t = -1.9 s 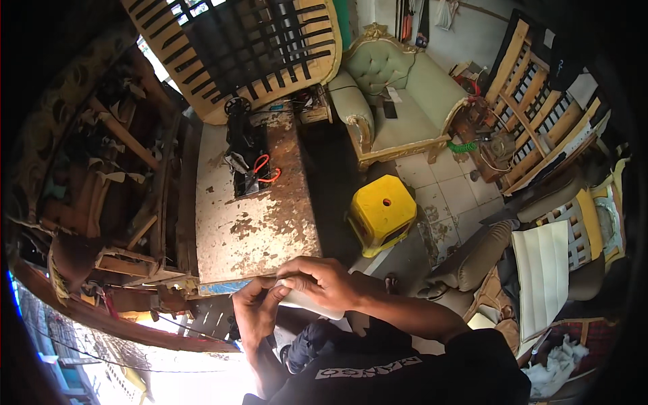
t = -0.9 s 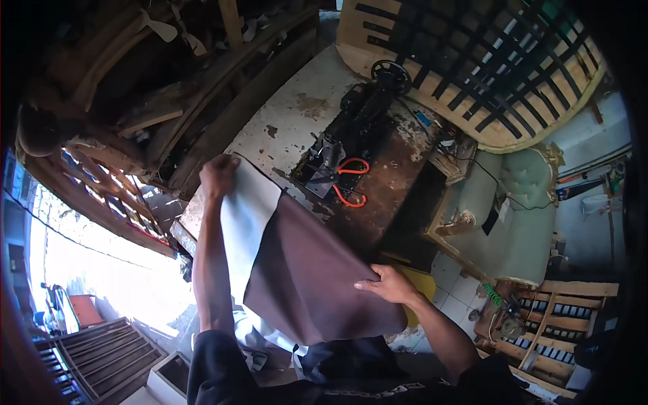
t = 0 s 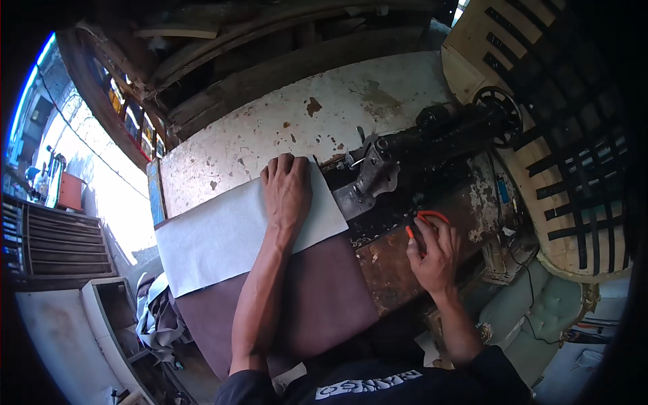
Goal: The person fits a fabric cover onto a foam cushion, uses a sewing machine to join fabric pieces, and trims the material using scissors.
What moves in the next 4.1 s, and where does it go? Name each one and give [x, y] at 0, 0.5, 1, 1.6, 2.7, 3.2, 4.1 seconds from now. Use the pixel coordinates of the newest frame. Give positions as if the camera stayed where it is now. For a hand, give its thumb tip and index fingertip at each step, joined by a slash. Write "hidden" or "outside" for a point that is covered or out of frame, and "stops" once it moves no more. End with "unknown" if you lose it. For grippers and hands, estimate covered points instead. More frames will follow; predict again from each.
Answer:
maroon fabric cover with pale backing: [273, 271] [284, 300] [305, 301] [326, 304] stops
orange-handled scissors: [421, 225] [451, 225] stops
left hand: [299, 175]/[301, 161] [320, 204]/[323, 188] [336, 209]/[335, 197] [329, 207]/[328, 205] [329, 204]/[328, 198] [326, 201]/[324, 196] [353, 222]/[347, 202]
right hand: [411, 244]/[416, 225] [347, 334]/[355, 335] [378, 329]/[402, 332] [393, 277]/[401, 275] [375, 267]/[379, 270] [372, 268]/[378, 271] [370, 272]/[380, 273]

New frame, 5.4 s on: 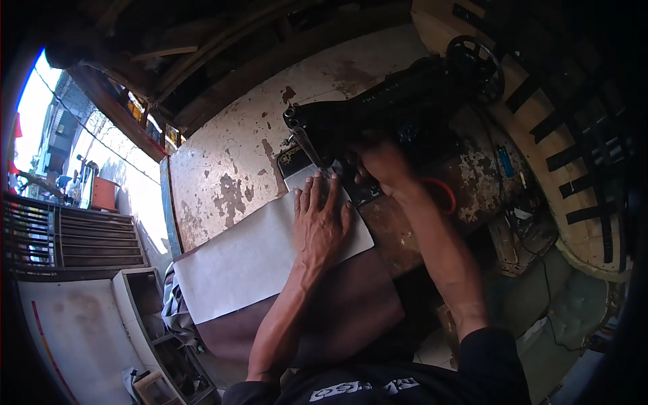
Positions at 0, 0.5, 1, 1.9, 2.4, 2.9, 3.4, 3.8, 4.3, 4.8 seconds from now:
maroon fabric cover with pale backing: [292, 278] [287, 275] [287, 273] [288, 270] [297, 265] [293, 258] [286, 250] [284, 242] [284, 228] [276, 232]
left hand: [347, 204]/[336, 173] [348, 207]/[335, 176] [350, 209]/[336, 176] [346, 200]/[338, 168] [342, 235]/[339, 200] [335, 224]/[321, 185] [327, 206]/[309, 172] [321, 192]/[302, 159] [316, 185]/[300, 149] [330, 213]/[319, 179]
right hand: [355, 144]/[350, 152] [330, 142]/[322, 125] [336, 145]/[322, 125] [335, 152]/[331, 132] [356, 294]/[355, 267] [352, 286]/[351, 258] [350, 277]/[351, 251] [348, 271]/[349, 245] [346, 264]/[349, 241] [353, 175]/[348, 174]

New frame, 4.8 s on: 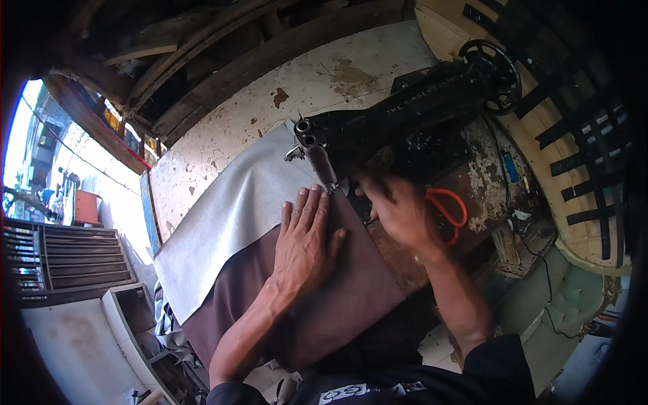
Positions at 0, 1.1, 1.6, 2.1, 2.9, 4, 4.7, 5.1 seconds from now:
maroon fabric cover with pale backing: [277, 253] [279, 257] [273, 258] [267, 260] [262, 270] [246, 296] [244, 294] [245, 289]
orange-handled scissors: [441, 211] [441, 211] [441, 211] [441, 211] [441, 211] [313, 313] [272, 278] [270, 276]
left hand: [337, 229]/[322, 191] [348, 240]/[331, 196] unknown
right hand: [363, 187]/[354, 184] [340, 150]/[334, 138] [340, 152]/[326, 131] [369, 148]/[371, 137] [485, 42]/[487, 45] [314, 305]/[312, 292] [270, 296]/[271, 252] [274, 290]/[270, 253]

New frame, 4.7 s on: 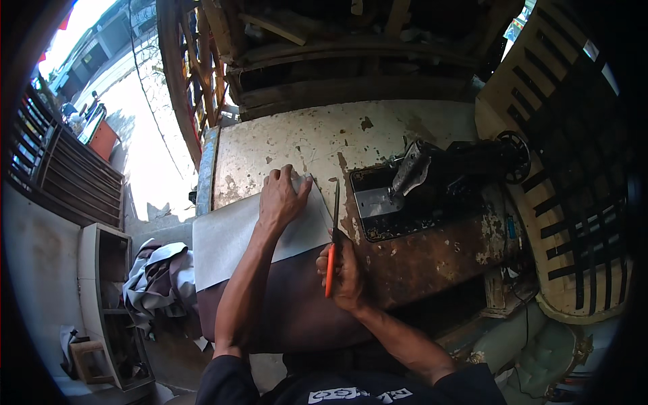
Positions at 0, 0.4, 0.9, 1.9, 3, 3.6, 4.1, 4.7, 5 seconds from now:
maroon fabric cover with pale backing: [275, 268] [277, 265] [270, 272] [254, 347] [469, 252] hidden hidden hidden [26, 170]
orange-handled scissors: [333, 248] [328, 248] [303, 214] [391, 296] hidden hidden hidden hidden hidden
left hand: [301, 179]/[288, 169] [307, 167]/[302, 173] [296, 158]/[294, 167] [342, 344]/[335, 331] [189, 362]/[186, 353] unknown
right hand: [316, 268]/[327, 234] [318, 266]/[324, 234] [312, 197]/[290, 210] [380, 347]/[386, 327] unknown

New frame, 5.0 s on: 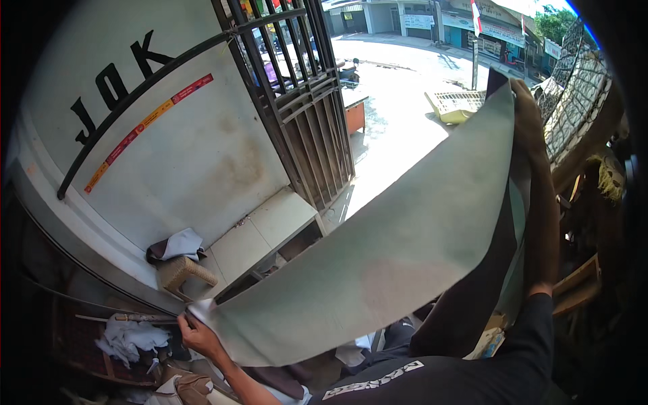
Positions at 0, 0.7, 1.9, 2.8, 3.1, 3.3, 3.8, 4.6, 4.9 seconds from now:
maroon fabric cover with pale backing: [390, 258] [399, 122] [425, 92] [449, 84] [454, 80] [452, 78] [451, 72] [445, 90] [443, 110]
left hand: [191, 317]/[187, 313] [352, 142]/[352, 137] [415, 89]/[416, 84] [419, 91]/[421, 90] [417, 83]/[417, 82] [417, 77]/[417, 76] [421, 62]/[421, 61] [418, 93]/[417, 92] [415, 114]/[415, 114]
right hand: [498, 99]/[498, 81] [420, 92]/[416, 88] [425, 89]/[424, 84] [467, 77]/[464, 73] [479, 77]/[477, 74] [480, 75]/[477, 74] [479, 70]/[477, 69] [462, 93]/[460, 92] [462, 111]/[460, 111]

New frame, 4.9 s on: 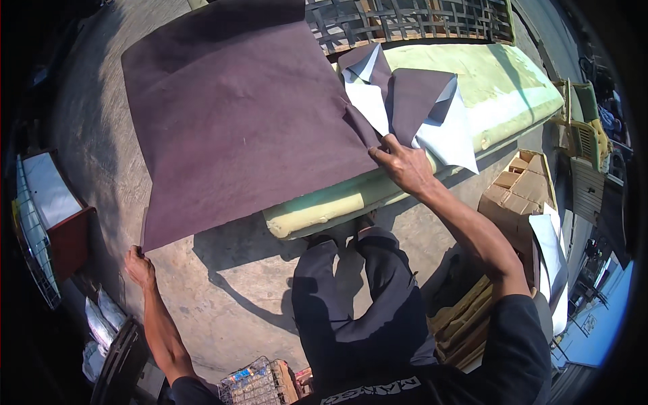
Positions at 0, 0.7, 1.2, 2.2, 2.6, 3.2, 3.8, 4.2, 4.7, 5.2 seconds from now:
maroon fabric cover with pale backing: [278, 122] [296, 118] [307, 142] [314, 161] [321, 155] [352, 171] [355, 180] [352, 182] [337, 167] [338, 177]
left hand: [139, 258]/[138, 250] [103, 276]/[93, 269] [133, 285]/[131, 280] [141, 292]/[139, 291] [150, 290]/[147, 289] [184, 281]/[178, 274] [292, 242]/[271, 211] [299, 151]/[284, 129] [295, 85]/[285, 76] [289, 75]/[287, 67]
right hand: [387, 161]/[374, 151] [382, 151]/[378, 145] [390, 176]/[384, 177] [382, 213]/[376, 208] [398, 191]/[398, 186] [532, 158]/[536, 144] [421, 154]/[416, 153] [397, 189]/[394, 179] [353, 209]/[336, 192] [351, 210]/[339, 194]

